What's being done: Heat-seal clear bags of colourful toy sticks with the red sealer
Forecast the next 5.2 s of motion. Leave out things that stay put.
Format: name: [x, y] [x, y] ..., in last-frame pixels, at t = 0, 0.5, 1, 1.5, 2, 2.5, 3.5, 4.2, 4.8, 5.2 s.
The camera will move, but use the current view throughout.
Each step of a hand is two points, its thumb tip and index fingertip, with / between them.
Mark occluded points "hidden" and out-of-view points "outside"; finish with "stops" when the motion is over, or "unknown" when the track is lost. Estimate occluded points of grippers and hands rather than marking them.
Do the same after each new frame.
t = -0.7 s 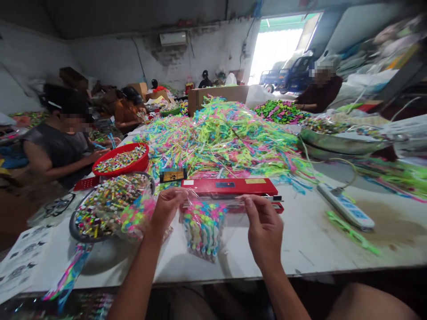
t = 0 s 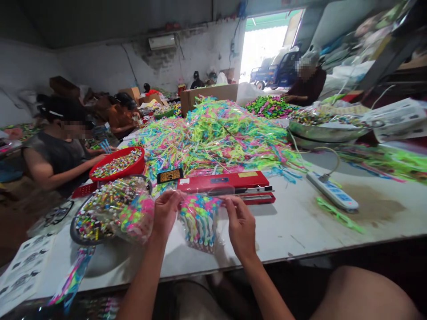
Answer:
clear bag of blue and white toy sticks: [199, 220] [234, 254] [238, 255] [240, 259] [233, 247] [232, 249] [233, 250] [224, 234] stops
left hand: [179, 192]/[179, 193] [196, 213]/[193, 214] [205, 199]/[203, 202] [216, 210]/[214, 215] [207, 199]/[207, 205] [208, 206]/[207, 214] [208, 209]/[207, 216] [205, 199]/[204, 204] [206, 184]/[205, 188] [206, 186]/[208, 188]
right hand: [227, 200]/[221, 199] [274, 215]/[264, 219] [255, 203]/[249, 210] [253, 204]/[249, 213] [246, 198]/[244, 208] [246, 199]/[244, 207] [244, 202]/[242, 209] [243, 195]/[242, 201] [247, 182]/[242, 182] [242, 187]/[234, 192]

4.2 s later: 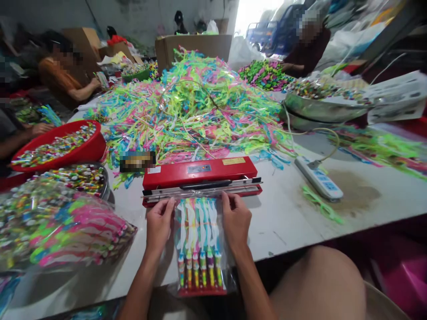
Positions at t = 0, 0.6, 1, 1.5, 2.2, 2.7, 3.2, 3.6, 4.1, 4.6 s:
clear bag of blue and white toy sticks: [198, 244] [207, 250] stops
left hand: [175, 199]/[176, 203] [173, 185]/[174, 187] [177, 181]/[181, 184] [177, 180]/[183, 184] [179, 174]/[174, 180] [175, 175]/[169, 178] [171, 170]/[163, 179] [172, 171]/[163, 181] [220, 178]/[219, 181] [211, 167]/[207, 171]
right hand: [225, 192]/[222, 198] [231, 175]/[225, 176] [224, 181]/[214, 186] [223, 179]/[215, 183] [221, 178]/[218, 185] [225, 177]/[220, 186] [221, 176]/[221, 185] [226, 176]/[223, 183] [230, 176]/[225, 177] [228, 178]/[220, 181]

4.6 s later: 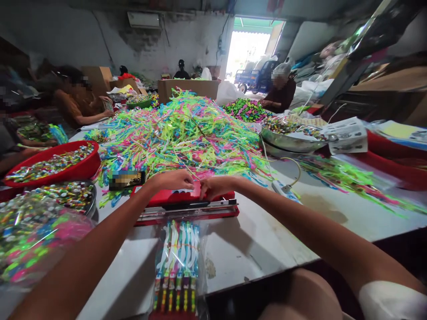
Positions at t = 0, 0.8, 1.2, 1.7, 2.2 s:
left hand: [193, 189]/[189, 193] [199, 200]/[195, 201] [174, 201]/[172, 203] [168, 199]/[162, 202] [170, 195]/[166, 201]
right hand: [209, 200]/[202, 202] [206, 194]/[205, 196] [205, 194]/[205, 196] [203, 197]/[205, 196] [195, 196]/[200, 199]

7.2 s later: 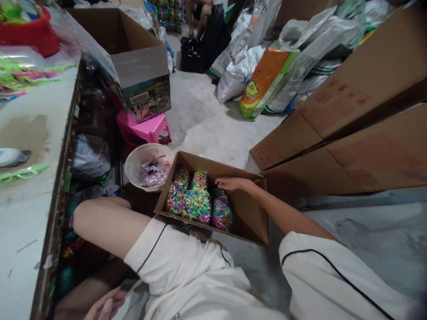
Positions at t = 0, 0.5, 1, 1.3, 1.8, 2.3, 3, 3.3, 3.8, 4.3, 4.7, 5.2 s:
right hand: [218, 187]/[216, 188] [199, 179]/[197, 181] outside unknown

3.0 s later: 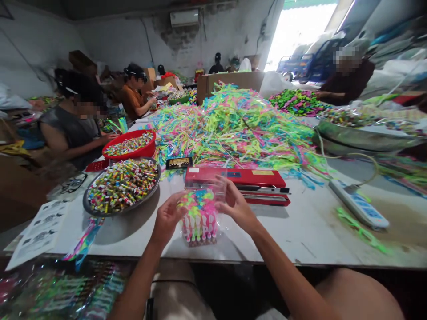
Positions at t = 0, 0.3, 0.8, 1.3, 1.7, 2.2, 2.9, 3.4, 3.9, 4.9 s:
clear bag of pink and green toy sticks: [199, 215] [198, 216] [213, 224] [249, 255] [245, 251] [243, 248] [241, 236] [243, 231] stops
left hand: [187, 207]/[187, 195] [178, 199]/[178, 196] [179, 211]/[177, 211] [217, 200]/[217, 204] [217, 197]/[214, 203] [215, 202]/[215, 213] [214, 196]/[214, 203] [213, 183]/[212, 183] [212, 184]/[214, 179] [247, 183]/[239, 184]
right hand: [214, 205]/[215, 180] [219, 192]/[216, 194] [262, 216]/[257, 221] [265, 201]/[261, 208] [261, 198]/[258, 209] [262, 203]/[259, 212] [261, 196]/[256, 205] [267, 184]/[262, 184] [260, 186]/[253, 185] [254, 180]/[256, 182]

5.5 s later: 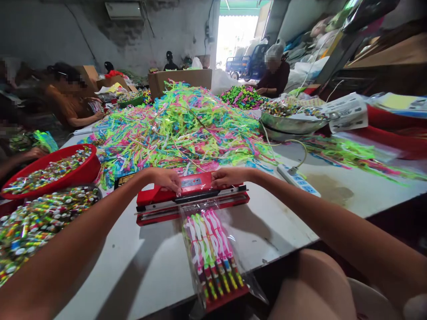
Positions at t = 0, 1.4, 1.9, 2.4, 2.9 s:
left hand: [182, 196]/[175, 196] [181, 210]/[170, 197] [181, 216]/[178, 201] unknown
right hand: [212, 186]/[218, 189] [213, 204]/[215, 197] [191, 189]/[198, 193] outside [372, 269]/[366, 266]

